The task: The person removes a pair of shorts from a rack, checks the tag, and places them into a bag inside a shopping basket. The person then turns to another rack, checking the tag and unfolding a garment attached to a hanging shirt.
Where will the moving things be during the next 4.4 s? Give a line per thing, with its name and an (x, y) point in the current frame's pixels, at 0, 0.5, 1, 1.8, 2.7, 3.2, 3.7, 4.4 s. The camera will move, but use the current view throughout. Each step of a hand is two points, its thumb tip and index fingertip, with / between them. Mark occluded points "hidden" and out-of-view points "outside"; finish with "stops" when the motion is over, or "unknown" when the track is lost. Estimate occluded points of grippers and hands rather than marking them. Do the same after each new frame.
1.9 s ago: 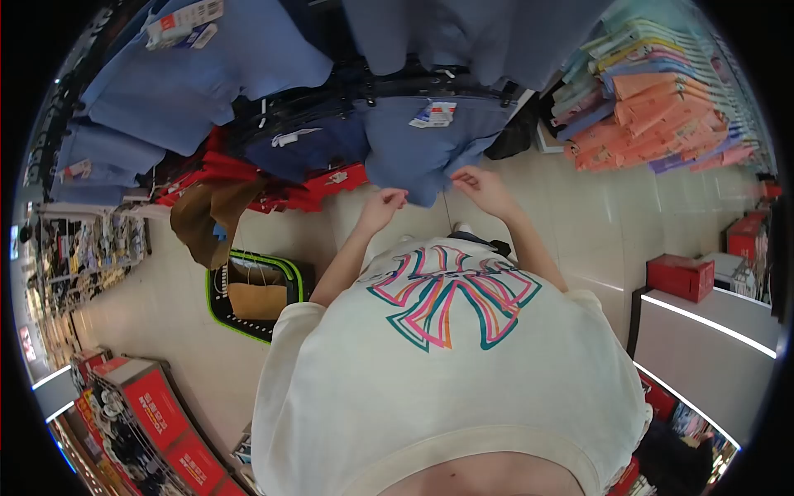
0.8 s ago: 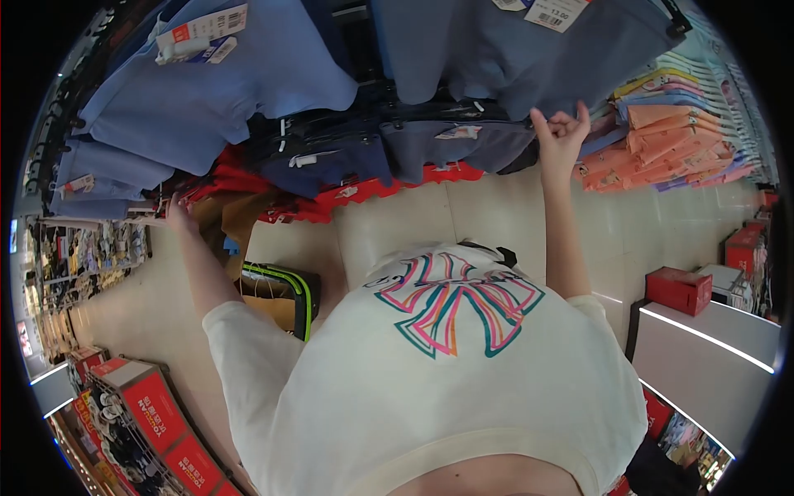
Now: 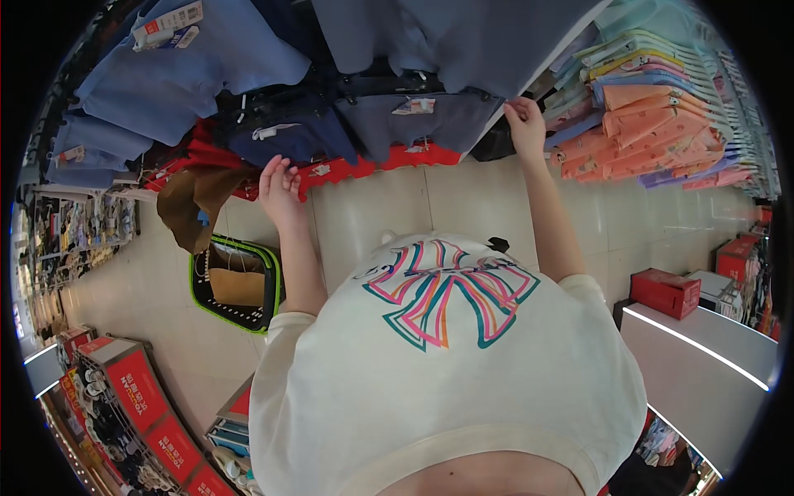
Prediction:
blue shorts on a black clip hanger: (416, 123) (420, 126) (431, 138) (437, 144) (451, 162) (443, 163) (428, 168) (440, 177)
left hand: (277, 166)/(276, 158) (289, 224)/(286, 214) (314, 217)/(313, 207) (322, 212)/(322, 201) (415, 182)/(421, 178) (408, 186)/(436, 199) (406, 189)/(431, 194) (436, 224)/(428, 218)
right hand: (503, 105)/(513, 99) (478, 126)/(485, 123) (464, 160)/(464, 151) (464, 188)/(464, 178) (488, 176)/(466, 171) (486, 170)/(463, 168) (483, 185)/(465, 185) (497, 219)/(489, 214)

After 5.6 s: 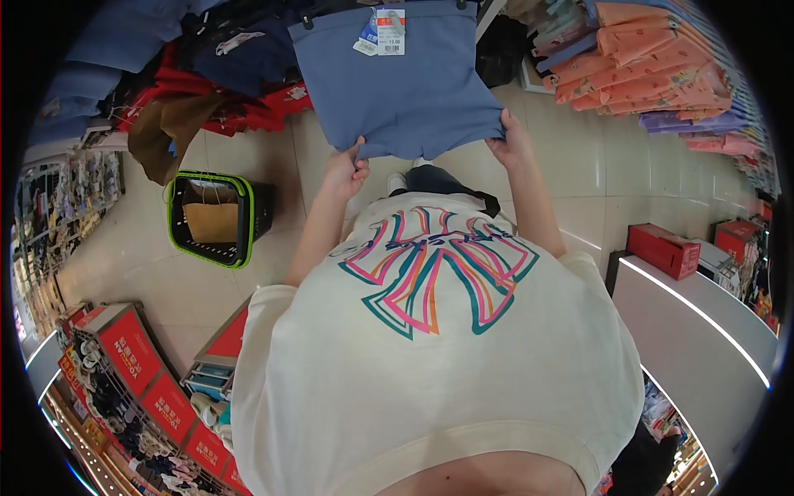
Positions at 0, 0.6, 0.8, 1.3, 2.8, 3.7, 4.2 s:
blue shorts on a black clip hanger: (397, 84) (406, 78) (401, 72) (404, 53) (427, 45) (429, 32) (405, 44)
left hand: (359, 145)/(358, 140) (383, 144)/(392, 140) (390, 138)/(402, 132) (384, 110)/(404, 95) (417, 67)/(422, 79) (428, 77)/(416, 64) (412, 80)/(406, 80)
right hand: (506, 109)/(494, 107) (500, 103)/(492, 96) (465, 140)/(483, 79) (475, 93)/(465, 77) (501, 50)/(495, 50) (486, 48)/(478, 52) (480, 106)/(485, 89)

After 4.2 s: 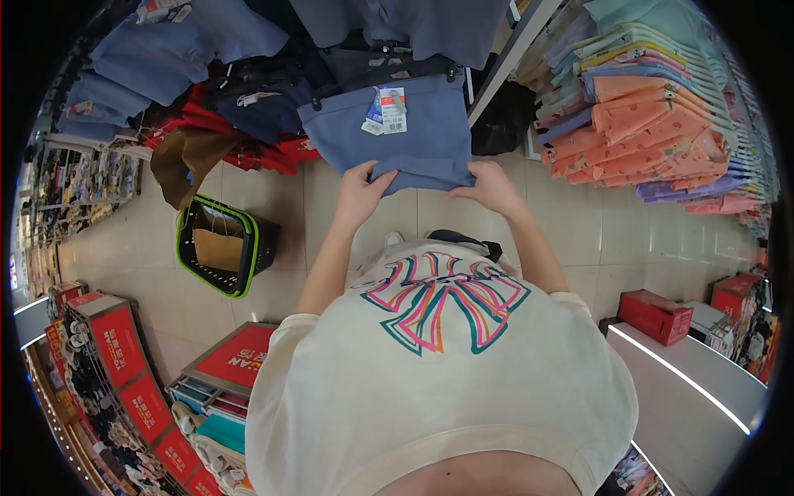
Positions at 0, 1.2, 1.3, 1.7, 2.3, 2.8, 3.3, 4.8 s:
blue shorts on a black clip hanger: (395, 134) (403, 142) (403, 140) (404, 151) (373, 149) (373, 142) (391, 107) (402, 96)
left hand: (394, 173)/(391, 171) (350, 174)/(358, 172) (351, 187)/(358, 174) (356, 219)/(372, 210) (351, 226)/(365, 220) (355, 198)/(357, 191) (377, 124)/(384, 124) (398, 107)/(407, 110)
right hand: (458, 197)/(466, 179) (489, 147)/(478, 144) (482, 157)/(476, 152) (470, 198)/(467, 193) (382, 111)/(404, 99) (406, 113)/(404, 111) (412, 113)/(415, 110) (425, 101)/(426, 100)

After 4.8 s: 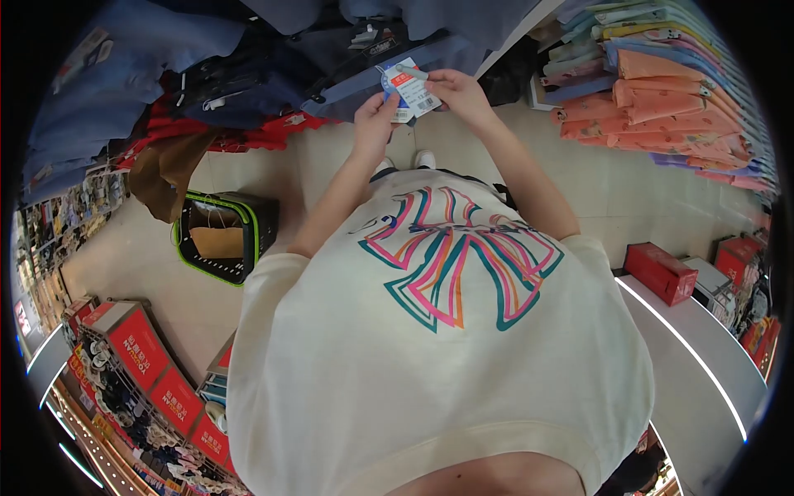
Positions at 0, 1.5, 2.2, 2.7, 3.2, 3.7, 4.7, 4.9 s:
blue shorts on a black clip hanger: (397, 79) (393, 85) (403, 97) (393, 105) (383, 143) (417, 107) (409, 76) (408, 72)
left hand: (394, 93)/(405, 94) (371, 98)/(384, 99) (397, 127)/(387, 119) (382, 140)/(383, 134) (334, 123)/(375, 113) (425, 156)/(432, 157) (364, 42)/(350, 14) (361, 44)/(351, 25)
right hand: (427, 85)/(426, 80) (445, 87)/(469, 85) (430, 117)/(433, 106) (413, 115)/(403, 108) (419, 165)/(415, 123) (470, 90)/(466, 83) (458, 30)/(459, 16) (449, 24)/(452, 5)

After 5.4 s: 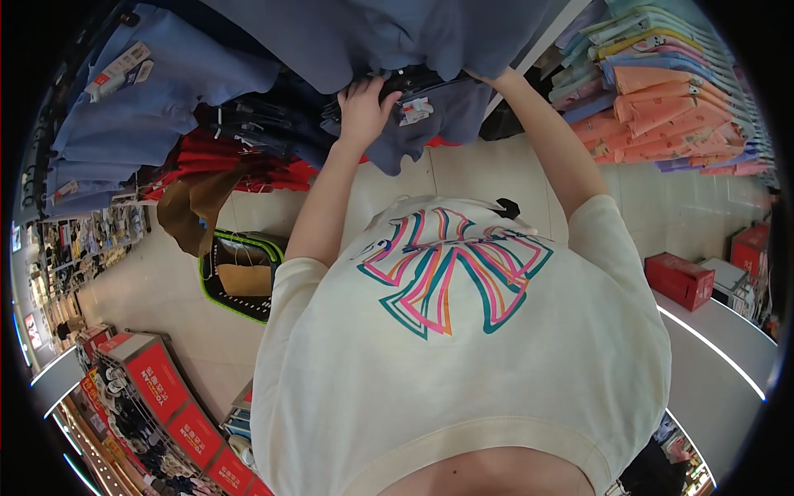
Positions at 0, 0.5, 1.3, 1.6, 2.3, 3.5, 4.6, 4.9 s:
blue shorts on a black clip hanger: (424, 120) (433, 112) (542, 156) (548, 167) (495, 162) (500, 165) (469, 159) (469, 155)
second pair of blue shorts on a hanger: hidden hidden (431, 109) (431, 109) (431, 109) (406, 103) (382, 199) (377, 194)
left hand: (392, 93)/(385, 80) (386, 85)/(381, 77) (387, 71)/(379, 65) (386, 69)/(382, 64) (371, 113)/(412, 115) (362, 118)/(337, 106) (343, 180)/(370, 171) (341, 176)/(368, 166)
right hand: (446, 44)/(446, 24) (466, 42)/(466, 24) (582, 144)/(577, 145) (595, 151)/(590, 149) (574, 139)/(566, 134) (551, 150)/(546, 149) (522, 117)/(521, 123) (524, 120)/(522, 123)

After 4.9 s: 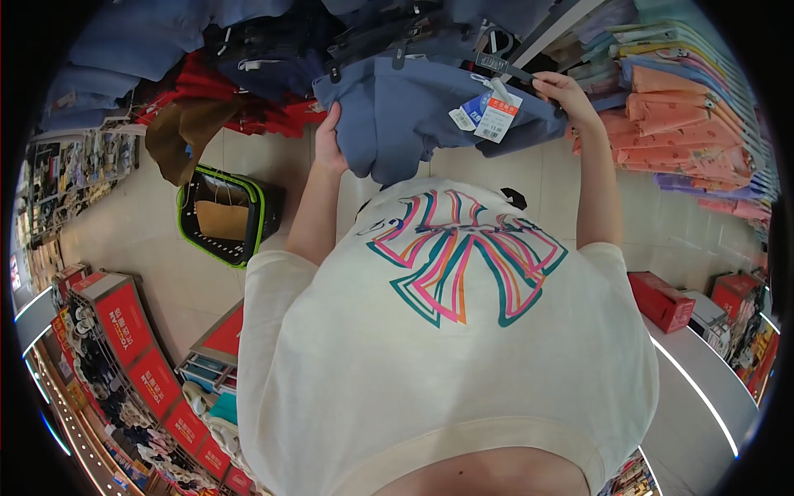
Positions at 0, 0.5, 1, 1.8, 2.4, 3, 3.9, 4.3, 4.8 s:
blue shorts on a black clip hanger: (471, 107) (470, 97) (462, 91) (463, 87) (462, 72) (458, 69) (471, 93) (485, 69) (497, 98)
second pair of blue shorts on a hanger: (370, 124) (353, 98) (350, 102) hidden hidden hidden hidden (375, 38) (375, 38)
left hand: (336, 105)/(366, 101) (333, 80)/(351, 76) (335, 88)/(343, 85) (373, 53)/(376, 50) (468, 99)/(471, 75) (415, 56)/(412, 28) (374, 49)/(374, 52) (408, 108)/(400, 106) (400, 83)/(381, 61)
right hand: (534, 83)/(531, 86) (539, 76)/(531, 75) (539, 67)/(530, 67) (544, 68)/(535, 68) (538, 73)/(532, 65) (550, 74)/(544, 62) (569, 84)/(559, 80) (594, 80)/(583, 76) (582, 100)/(578, 92)

